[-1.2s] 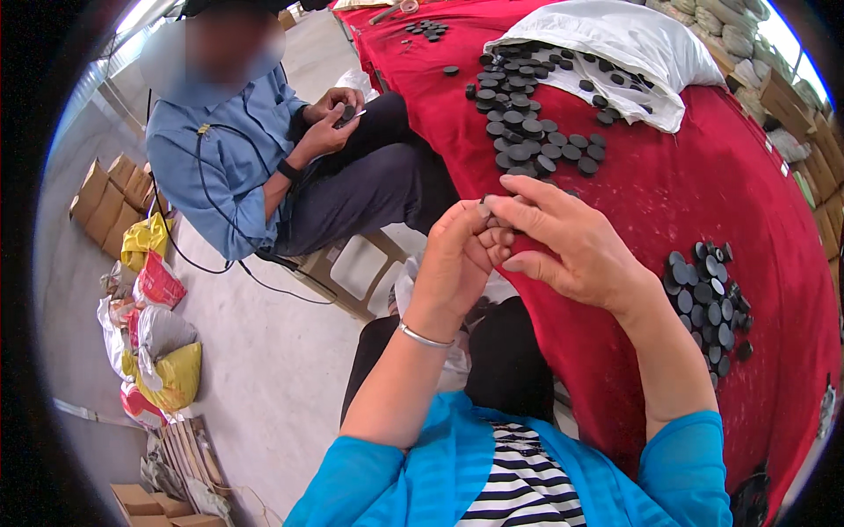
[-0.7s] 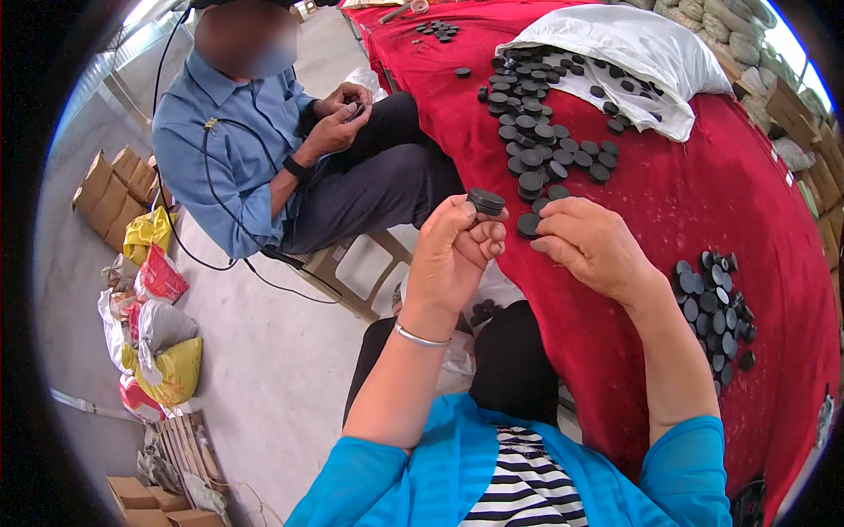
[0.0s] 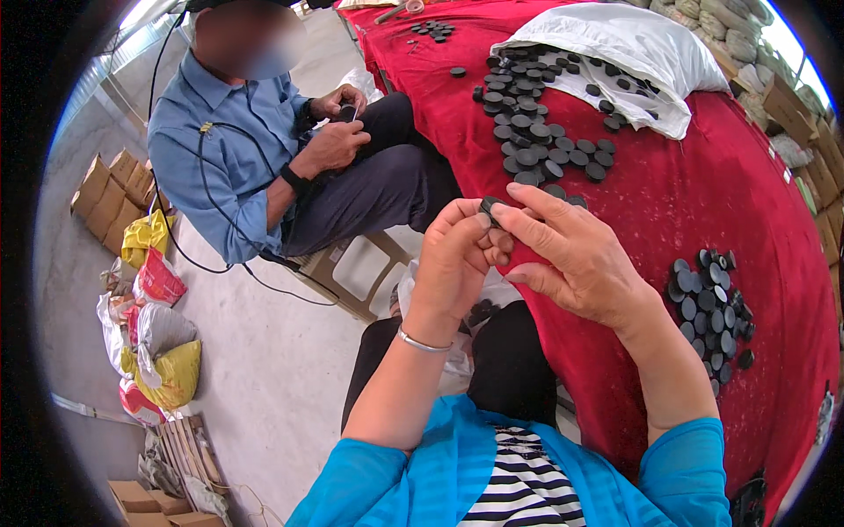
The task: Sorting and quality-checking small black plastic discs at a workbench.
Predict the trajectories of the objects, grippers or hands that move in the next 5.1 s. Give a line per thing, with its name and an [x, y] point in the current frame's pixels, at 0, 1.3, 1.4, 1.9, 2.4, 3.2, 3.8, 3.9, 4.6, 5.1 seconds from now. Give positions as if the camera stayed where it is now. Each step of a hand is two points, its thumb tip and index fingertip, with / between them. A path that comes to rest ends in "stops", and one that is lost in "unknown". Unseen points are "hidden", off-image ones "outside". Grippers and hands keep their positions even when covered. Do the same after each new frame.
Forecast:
black plastic disc: [491, 211] [499, 222] [504, 221] [506, 205] hidden hidden hidden hidden hidden hidden
black plastic disc: hidden [562, 241] [563, 240] [560, 244] [555, 219] hidden hidden hidden hidden hidden
pile of black plastic discs: [537, 132] [537, 132] [537, 132] [537, 132] [537, 132] [529, 136] [534, 133] [533, 135] [526, 159] [542, 157]
left hand: [478, 218]/[488, 208] [494, 228]/[490, 215] [503, 231]/[497, 216] [514, 215]/[506, 198] [523, 201]/[525, 178] [492, 137]/[480, 128] [504, 141]/[491, 129] [506, 142]/[494, 129] [497, 145]/[488, 131] [498, 141]/[488, 129]
right hand: [521, 272]/[507, 207] [569, 241]/[577, 222] [566, 242]/[577, 224] [560, 236]/[577, 199] [552, 237]/[559, 200] [528, 246]/[521, 221] [571, 148]/[585, 132] [570, 149]/[585, 134] [483, 96]/[498, 79] [534, 142]/[541, 120]

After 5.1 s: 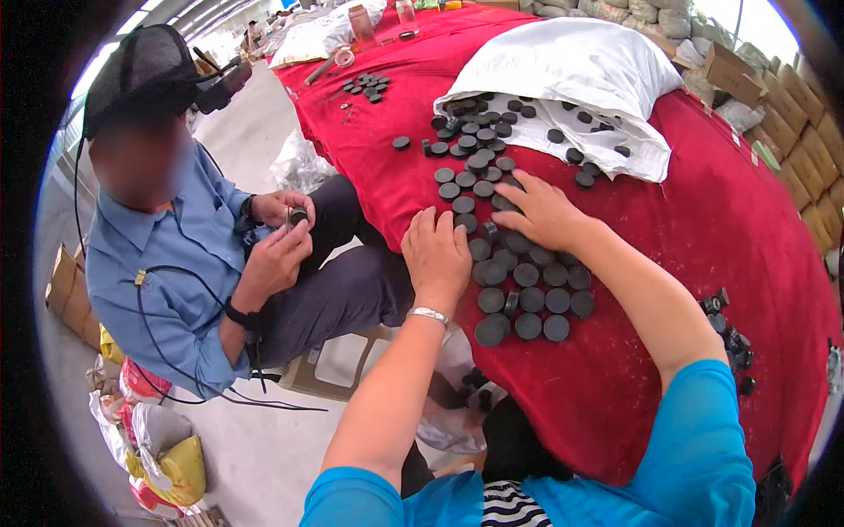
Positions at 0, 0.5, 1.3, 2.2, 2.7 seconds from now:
pile of black plastic discs: [514, 250] [521, 260] [518, 253] [524, 259] [528, 263]
right hand: [499, 221]/[503, 188] [466, 149]/[467, 120] [536, 226]/[535, 197] [516, 187]/[517, 158] [515, 189]/[524, 175]

